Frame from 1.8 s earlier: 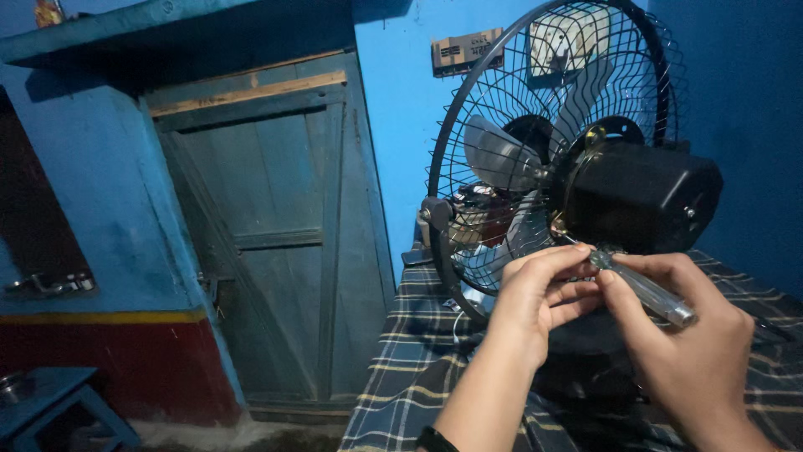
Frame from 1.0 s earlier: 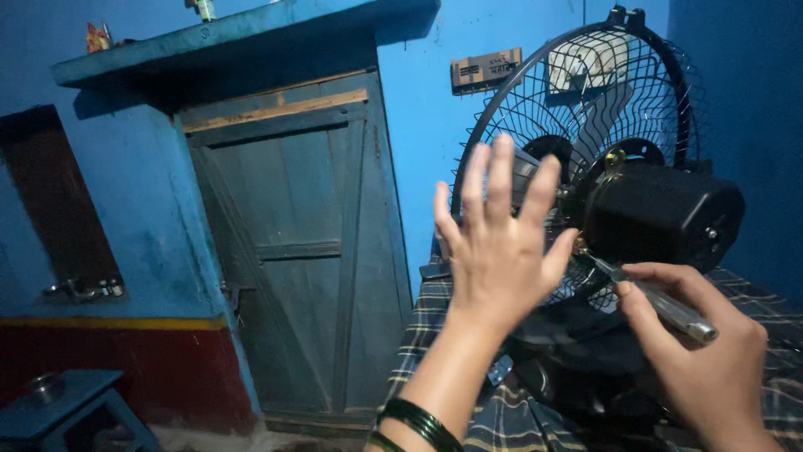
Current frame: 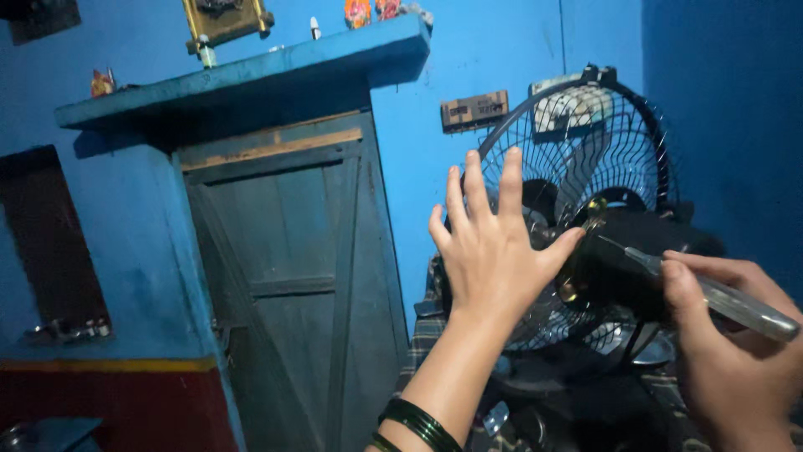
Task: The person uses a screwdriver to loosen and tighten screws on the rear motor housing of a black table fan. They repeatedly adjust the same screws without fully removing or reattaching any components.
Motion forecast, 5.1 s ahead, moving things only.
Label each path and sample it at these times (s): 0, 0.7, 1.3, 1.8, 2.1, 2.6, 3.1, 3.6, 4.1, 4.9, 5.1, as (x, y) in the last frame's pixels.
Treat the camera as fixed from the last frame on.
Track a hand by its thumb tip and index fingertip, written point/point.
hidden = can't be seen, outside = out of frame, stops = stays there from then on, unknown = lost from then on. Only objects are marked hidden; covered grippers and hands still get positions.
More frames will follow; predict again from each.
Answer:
clear-handled tester screwdriver: (713, 294) (702, 254) (715, 249) (693, 257) (706, 249) (692, 258) (709, 251) (714, 249) (717, 244) (720, 235) (715, 234)
left hand: (578, 234)/(510, 150) (583, 199)/(532, 113) (584, 203)/(527, 116) (582, 202)/(527, 114) (581, 202)/(528, 114) (587, 207)/(532, 114) (590, 210)/(531, 115) (590, 211)/(532, 114) (591, 212)/(531, 113) (584, 234)/(582, 180) (579, 233)/(581, 189)
right hand: (674, 266)/(675, 265) (669, 251)/(688, 237) (681, 235)/(696, 235) (660, 261)/(670, 240) (672, 241)/(694, 228) (658, 256)/(675, 237) (670, 240)/(690, 233) (675, 234)/(685, 234) (676, 221)/(698, 216) (668, 230)/(680, 218) (664, 232)/(674, 221)

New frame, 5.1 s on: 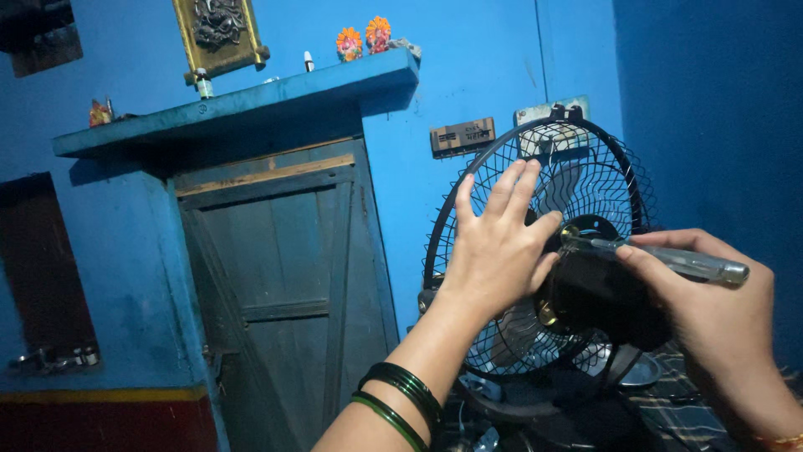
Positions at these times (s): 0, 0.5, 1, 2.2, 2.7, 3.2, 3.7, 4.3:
clear-handled tester screwdriver: (673, 260) (675, 260) (673, 262) (671, 259) (667, 256) (662, 253) (656, 253) (666, 245)
right hand: (629, 258)/(637, 247) (633, 251)/(645, 243) (631, 255)/(642, 249) (629, 252)/(638, 245) (626, 248)/(638, 245) (620, 243)/(636, 238) (619, 255)/(637, 239) (621, 233)/(647, 245)

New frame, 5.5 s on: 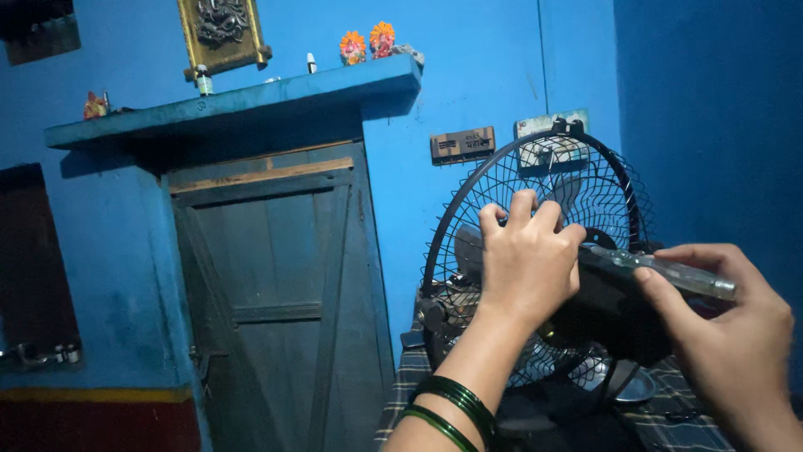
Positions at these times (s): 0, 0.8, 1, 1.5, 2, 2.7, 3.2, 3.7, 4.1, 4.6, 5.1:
clear-handled tester screwdriver: (665, 272) (669, 266) (663, 266) (666, 261) (673, 262) (687, 270) (684, 268) stops
left hand: (568, 251)/(575, 240) (574, 269)/(556, 242) (572, 271)/(559, 245) (567, 270)/(560, 245) (565, 268)/(559, 246) (563, 266)/(561, 243) (543, 268)/(551, 254) (545, 266)/(552, 252) (541, 267)/(552, 249) (545, 266)/(552, 250) (545, 298)/(551, 250)
right hand: (647, 277)/(667, 263) (642, 253)/(644, 237) (634, 262)/(637, 250) (639, 258)/(657, 255) (641, 246)/(660, 260) (667, 250)/(651, 251) (661, 251)/(643, 254) stops

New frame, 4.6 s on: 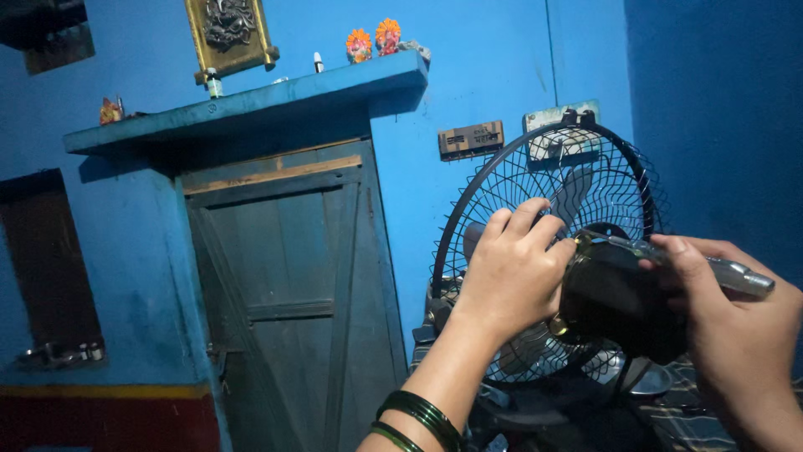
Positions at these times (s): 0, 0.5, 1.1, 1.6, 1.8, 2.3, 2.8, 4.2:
clear-handled tester screwdriver: (700, 266) (698, 265) (690, 265) (687, 268) (691, 276) (684, 279) (706, 263) (669, 274)
left hand: (555, 264)/(562, 247) (556, 297)/(562, 247) (557, 302)/(563, 251) (559, 301)/(562, 257) (556, 317)/(562, 262) (549, 330)/(558, 271) (560, 326)/(567, 253) (543, 289)/(531, 182)
right hand: (674, 246)/(658, 248) (673, 245)/(655, 247) (664, 246)/(653, 248) (661, 253)/(655, 251) (664, 255)/(652, 254) (656, 263)/(650, 255) (653, 279)/(690, 245) (595, 333)/(666, 258)

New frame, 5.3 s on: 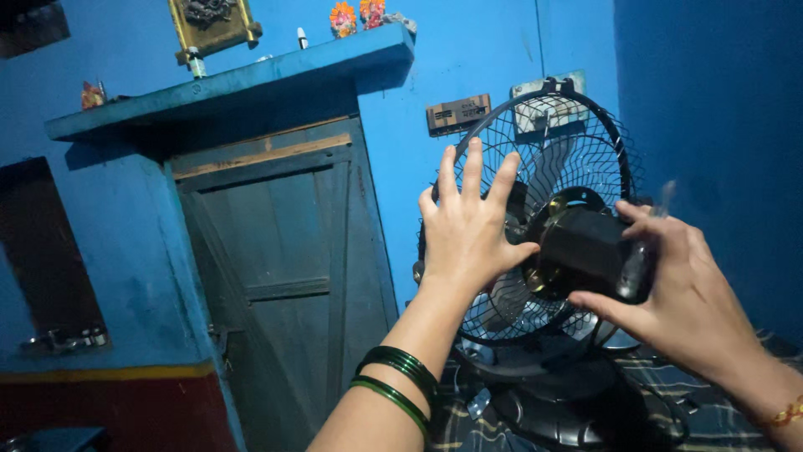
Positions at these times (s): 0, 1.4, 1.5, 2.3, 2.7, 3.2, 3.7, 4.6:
clear-handled tester screwdriver: (644, 249) (654, 254) (663, 237) (654, 248) (669, 226) (670, 228) (645, 262) (619, 328)
left hand: (530, 250)/(514, 155) (530, 250)/(513, 156) (530, 250)/(513, 156) (533, 251)/(518, 157) (529, 251)/(516, 160) (532, 252)/(518, 159) (530, 256)/(516, 159) (533, 279)/(520, 195)
right hand: (581, 301)/(638, 232) (592, 301)/(642, 230) (590, 296)/(659, 230) (597, 305)/(644, 237) (586, 286)/(663, 232) (592, 287)/(672, 234) (590, 316)/(633, 253) (602, 318)/(598, 299)

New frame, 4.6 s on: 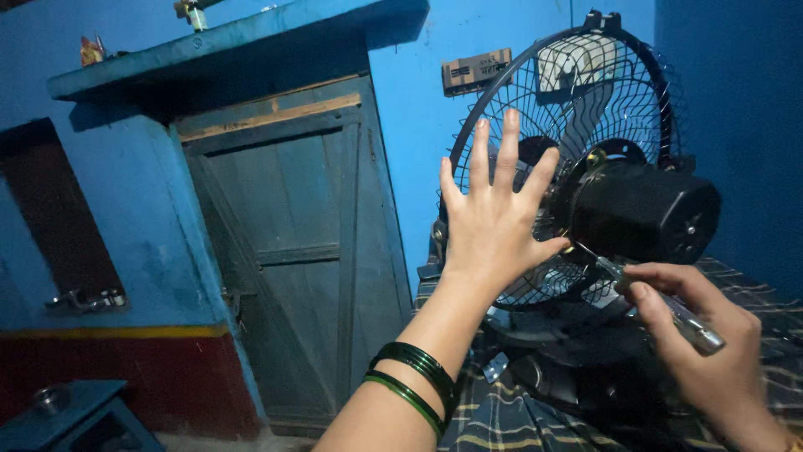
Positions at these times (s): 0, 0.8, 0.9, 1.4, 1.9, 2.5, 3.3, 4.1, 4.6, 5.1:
left hand: (563, 247)/(555, 151) (540, 268)/(565, 226) (540, 270)/(563, 229) (545, 291)/(549, 235) (541, 292)/(549, 237) (540, 298)/(548, 237) (536, 292)/(558, 242) (533, 284)/(561, 237) (534, 282)/(561, 241) (540, 298)/(559, 241)
right hand: (642, 291)/(637, 270) (638, 294)/(628, 278) (637, 293)/(628, 278) (639, 292)/(631, 275) (634, 287)/(621, 275) (640, 287)/(626, 274) (641, 287)/(624, 273) (641, 285)/(625, 273) (643, 283)/(627, 269) (635, 281)/(619, 268)

